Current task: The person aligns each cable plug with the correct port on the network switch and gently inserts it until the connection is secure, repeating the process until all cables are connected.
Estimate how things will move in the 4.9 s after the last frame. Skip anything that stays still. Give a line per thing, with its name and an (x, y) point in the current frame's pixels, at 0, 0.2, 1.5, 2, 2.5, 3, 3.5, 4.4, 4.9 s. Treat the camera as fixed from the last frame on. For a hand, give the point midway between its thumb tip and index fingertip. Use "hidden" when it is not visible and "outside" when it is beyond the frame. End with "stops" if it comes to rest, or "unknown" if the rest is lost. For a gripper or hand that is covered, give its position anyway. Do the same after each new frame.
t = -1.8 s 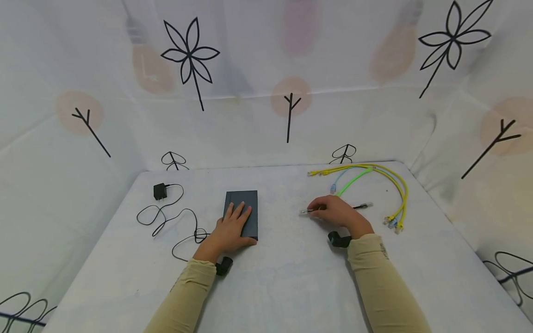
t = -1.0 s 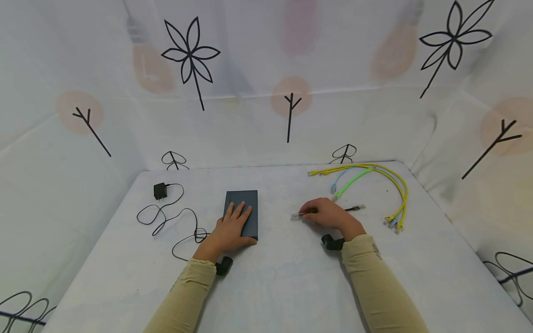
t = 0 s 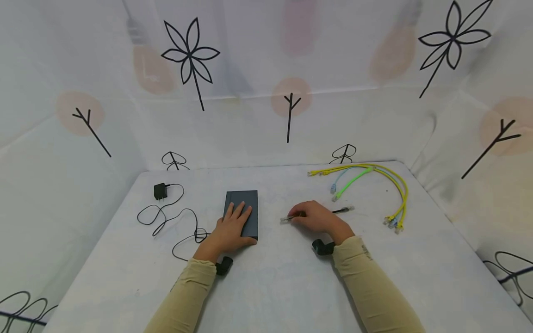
short black ethernet cable: (336, 212) (334, 212) (323, 216) (321, 218) (318, 220) (317, 220) (316, 221) stops
right hand: (298, 220) (296, 220) (284, 225) (281, 226) (279, 228) (277, 229) stops

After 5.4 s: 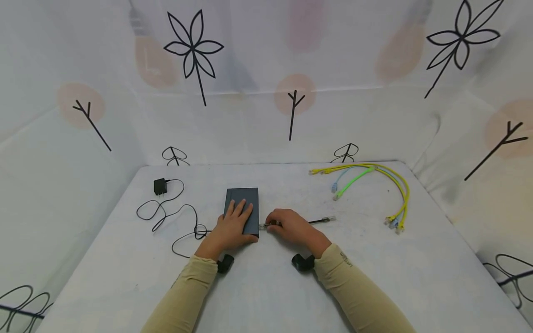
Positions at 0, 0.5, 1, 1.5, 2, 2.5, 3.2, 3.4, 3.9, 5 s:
short black ethernet cable: (314, 222) (312, 221) (308, 221) (307, 222) (312, 224) (315, 226) (273, 230) (289, 230) stops
right hand: (273, 228) (273, 228) (272, 228) (272, 228) (272, 228) (274, 229) (284, 228) (287, 227) (291, 224) (305, 209)

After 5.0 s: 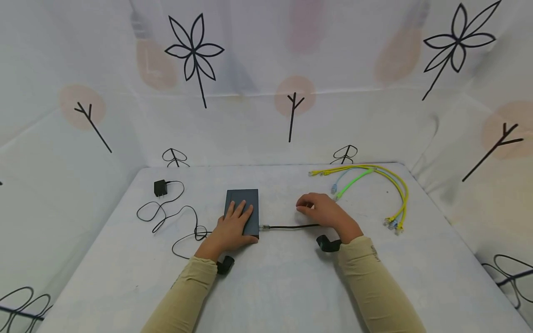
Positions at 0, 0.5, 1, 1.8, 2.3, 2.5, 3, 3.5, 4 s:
short green ethernet cable: (352, 182) (352, 182) (352, 182) (352, 182) (352, 182) (352, 182) (354, 180) (356, 181) (363, 186)
right hand: (305, 210) (314, 202) (323, 196) (336, 194) (341, 194) (343, 195) (345, 196) (347, 198) (348, 202)

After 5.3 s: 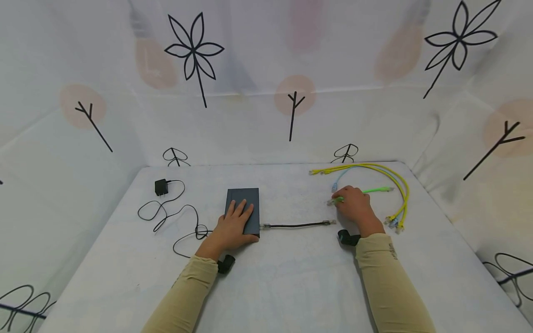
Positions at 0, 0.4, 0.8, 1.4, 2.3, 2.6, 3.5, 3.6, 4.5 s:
short green ethernet cable: (366, 191) (362, 193) (361, 202) (356, 202) (354, 207) (353, 208) (344, 210) (343, 210) (332, 212)
right hand: (343, 201) (335, 200) (329, 200) (322, 201) (320, 199) (318, 200) (307, 206) (306, 207) (296, 212)

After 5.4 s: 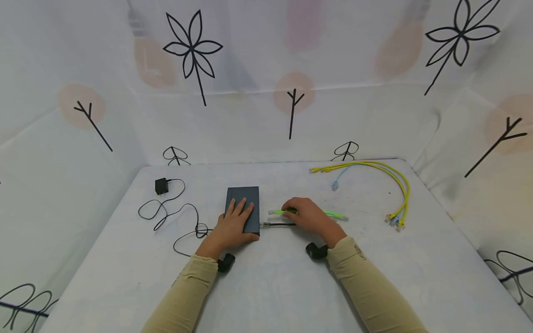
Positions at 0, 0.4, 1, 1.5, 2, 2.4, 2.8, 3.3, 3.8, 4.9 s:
short green ethernet cable: (327, 214) (323, 215) (317, 216) (316, 216) (316, 217) (315, 218) stops
right hand: (290, 214) (286, 217) (282, 220) (281, 221) (281, 221) stops

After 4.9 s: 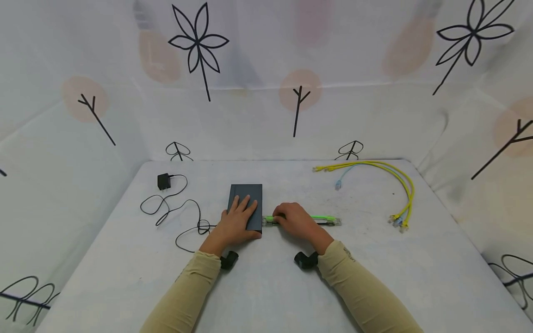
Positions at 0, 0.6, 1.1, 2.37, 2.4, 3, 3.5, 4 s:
short green ethernet cable: (316, 217) (315, 218) (317, 219) (280, 220) (280, 220) (293, 220) stops
right hand: (280, 220) (279, 220) (280, 220) (286, 218) (287, 218) (293, 215) (301, 212) (311, 210)

